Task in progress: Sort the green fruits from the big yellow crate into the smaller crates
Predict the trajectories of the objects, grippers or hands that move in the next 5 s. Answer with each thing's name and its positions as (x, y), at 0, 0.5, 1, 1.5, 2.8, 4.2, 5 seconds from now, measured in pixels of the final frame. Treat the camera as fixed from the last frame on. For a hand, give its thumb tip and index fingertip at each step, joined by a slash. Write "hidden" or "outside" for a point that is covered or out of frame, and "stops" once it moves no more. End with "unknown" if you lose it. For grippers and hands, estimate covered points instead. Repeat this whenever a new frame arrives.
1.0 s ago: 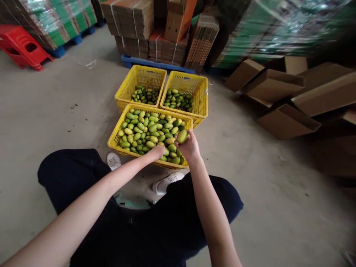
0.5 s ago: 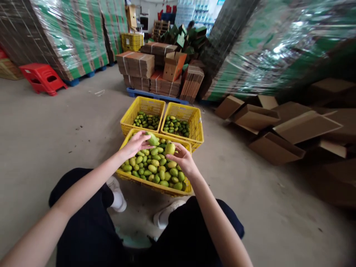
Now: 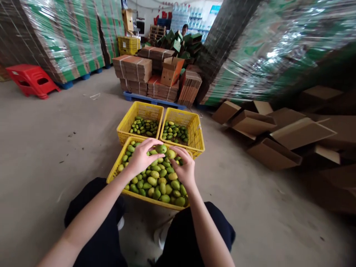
yellow-green oval fruit: (171, 154) (183, 153) (177, 156) (177, 157) (181, 158) (174, 154) (178, 159)
green oval fruit: (161, 149) (173, 149) (166, 153) (166, 154) (161, 147) (157, 147) (153, 146)
left hand: (165, 155)/(163, 145) (176, 155)/(175, 144) (170, 141)/(168, 152) (172, 143)/(166, 152) (163, 136)/(167, 141) (156, 136)/(163, 141) (153, 139)/(161, 139)
right hand: (172, 158)/(170, 148) (179, 154)/(180, 146) (181, 151)/(176, 151) (179, 151)/(175, 151) (184, 150)/(177, 150) (180, 146)/(174, 148) (183, 146)/(176, 152)

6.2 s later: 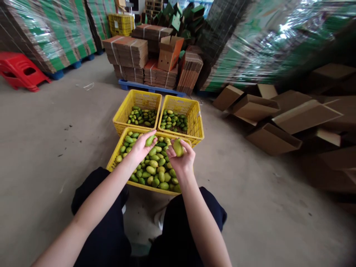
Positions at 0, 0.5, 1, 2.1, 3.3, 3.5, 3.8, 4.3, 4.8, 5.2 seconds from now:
yellow-green oval fruit: (178, 148) (169, 146) (167, 142) (175, 135) hidden hidden (153, 140) (147, 142) (154, 146) (156, 147)
green oval fruit: (150, 140) (146, 136) (151, 127) (155, 132) (155, 138) (165, 137) (173, 142) (172, 144) (172, 147) (174, 151)
left hand: (153, 130)/(154, 130) (143, 132)/(149, 131) (151, 124)/(153, 123) (151, 124)/(155, 114) (145, 131)/(154, 121) (145, 130)/(155, 122) (151, 135)/(151, 125) (143, 134)/(145, 132) (149, 133)/(151, 139) (151, 132)/(153, 141)
right hand: (180, 137)/(178, 140) (172, 141)/(169, 139) (165, 140)/(170, 136) (180, 127)/(176, 119) (145, 137)/(152, 129) (162, 129)/(161, 129) (177, 130)/(175, 135) (179, 132)/(175, 134) (177, 134)/(175, 138) (177, 138)/(174, 145)

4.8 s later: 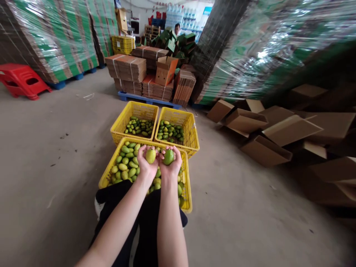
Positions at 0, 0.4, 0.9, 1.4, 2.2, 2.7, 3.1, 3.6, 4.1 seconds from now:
yellow-green oval fruit: (151, 156) (152, 157) (148, 149) (136, 149) hidden hidden hidden hidden hidden
green oval fruit: (168, 157) (170, 162) (166, 151) (173, 157) (208, 198) (166, 231) (158, 227) (180, 150) hidden
left hand: (146, 143)/(148, 149) (148, 142)/(150, 151) (142, 143)/(146, 136) (137, 144)/(139, 141) unknown
right hand: (172, 144)/(171, 148) (172, 148)/(170, 156) (172, 148)/(169, 141) (176, 151)/(174, 146) (207, 189)/(204, 184) (165, 225)/(160, 215) (158, 221)/(149, 212) (175, 151)/(175, 150) (160, 186)/(160, 183)

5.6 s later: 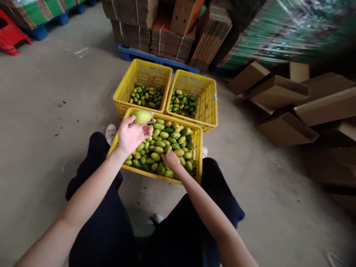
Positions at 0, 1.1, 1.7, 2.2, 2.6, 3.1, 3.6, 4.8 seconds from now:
light green oval fruit: (142, 116) (154, 123) (164, 130) (165, 135) (164, 134) (166, 132) (167, 132) (156, 138)
plump yellow fruit: hidden (172, 133) (179, 133) (179, 139) (172, 146) (179, 138) (181, 134) (176, 145)
left hand: (134, 113)/(150, 113) (160, 132)/(154, 114) (163, 136)/(164, 122) (171, 145)/(166, 125) (164, 126)/(171, 137) (170, 142)/(167, 120) (167, 141)/(170, 125) (159, 127)/(163, 133)

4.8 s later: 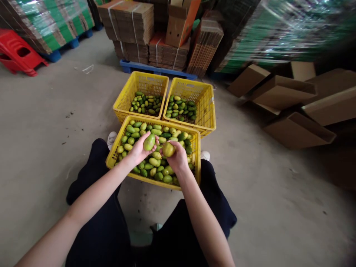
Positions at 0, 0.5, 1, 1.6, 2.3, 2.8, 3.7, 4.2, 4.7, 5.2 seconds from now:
light green oval fruit: (149, 142) (147, 144) (148, 151) (146, 145) (149, 145) (144, 144) (146, 144) (148, 145) (146, 145) (149, 141)
left hand: (151, 132)/(156, 138) (151, 134)/(154, 139) (155, 134)/(156, 150) (152, 137)/(150, 139) (153, 137)/(155, 139) (146, 135)/(149, 135) (146, 137)/(149, 139) (154, 138)/(153, 140) stops
right hand: (169, 140)/(168, 143) (169, 140)/(167, 146) (168, 142)/(163, 151) (169, 137)/(169, 142) (164, 140)/(165, 143) (168, 136)/(164, 141) (168, 142)/(169, 143) (163, 140)/(164, 144) stops

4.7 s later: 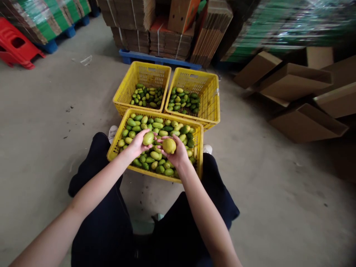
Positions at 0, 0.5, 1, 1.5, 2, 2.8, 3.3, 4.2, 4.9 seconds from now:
light green oval fruit: (148, 139) (150, 135) (157, 132) (158, 130) (159, 128) (151, 132) (149, 134) (148, 140) (149, 141)
plump yellow fruit: (169, 145) (169, 138) (174, 133) (171, 130) (172, 128) (173, 135) (173, 142) (174, 144) (176, 144)
left hand: (149, 130)/(155, 132) (149, 129)/(155, 132) (163, 140)/(158, 126) (161, 137)/(159, 124) (155, 130)/(159, 124) (153, 128)/(156, 126) (150, 125)/(159, 127) (147, 132)/(152, 126) (147, 133)/(153, 126)
right hand: (169, 134)/(165, 137) (171, 130)/(164, 136) (168, 137)/(173, 128) (168, 138)/(174, 126) (176, 132)/(176, 128) (176, 132)/(174, 131) (176, 129)/(169, 135) (179, 134)/(173, 132) (182, 134)/(176, 132)

